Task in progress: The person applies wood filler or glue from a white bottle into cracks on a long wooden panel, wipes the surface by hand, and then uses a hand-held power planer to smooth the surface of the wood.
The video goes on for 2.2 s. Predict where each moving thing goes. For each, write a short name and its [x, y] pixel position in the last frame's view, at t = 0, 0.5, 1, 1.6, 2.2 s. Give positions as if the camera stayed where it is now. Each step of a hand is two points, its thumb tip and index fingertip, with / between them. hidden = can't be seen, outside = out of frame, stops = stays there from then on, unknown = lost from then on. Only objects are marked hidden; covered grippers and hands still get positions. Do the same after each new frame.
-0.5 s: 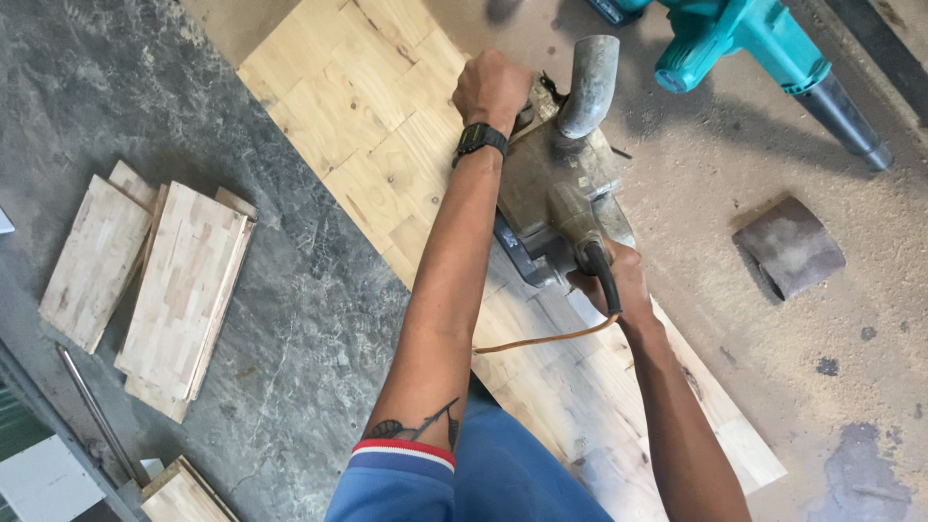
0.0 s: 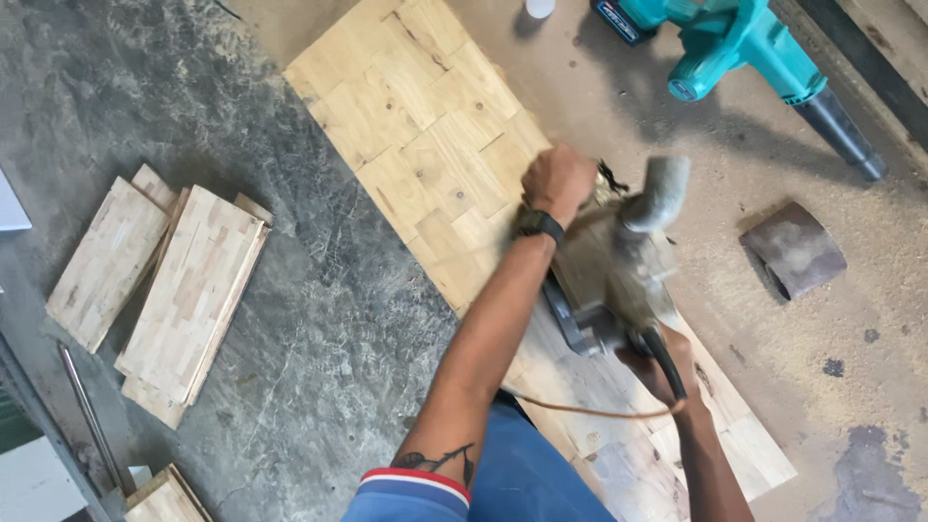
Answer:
gray hand-held power planer: [609, 268] [579, 309] [460, 211] [445, 158] [430, 149]
left hand: [587, 173]/[582, 185] [550, 211]/[547, 223] [432, 102]/[417, 100] [97, 165]/[137, 167] unknown
right hand: [627, 347]/[640, 346] [598, 389]/[613, 384] [479, 273]/[488, 258] [460, 228]/[475, 215] [448, 217]/[463, 208]

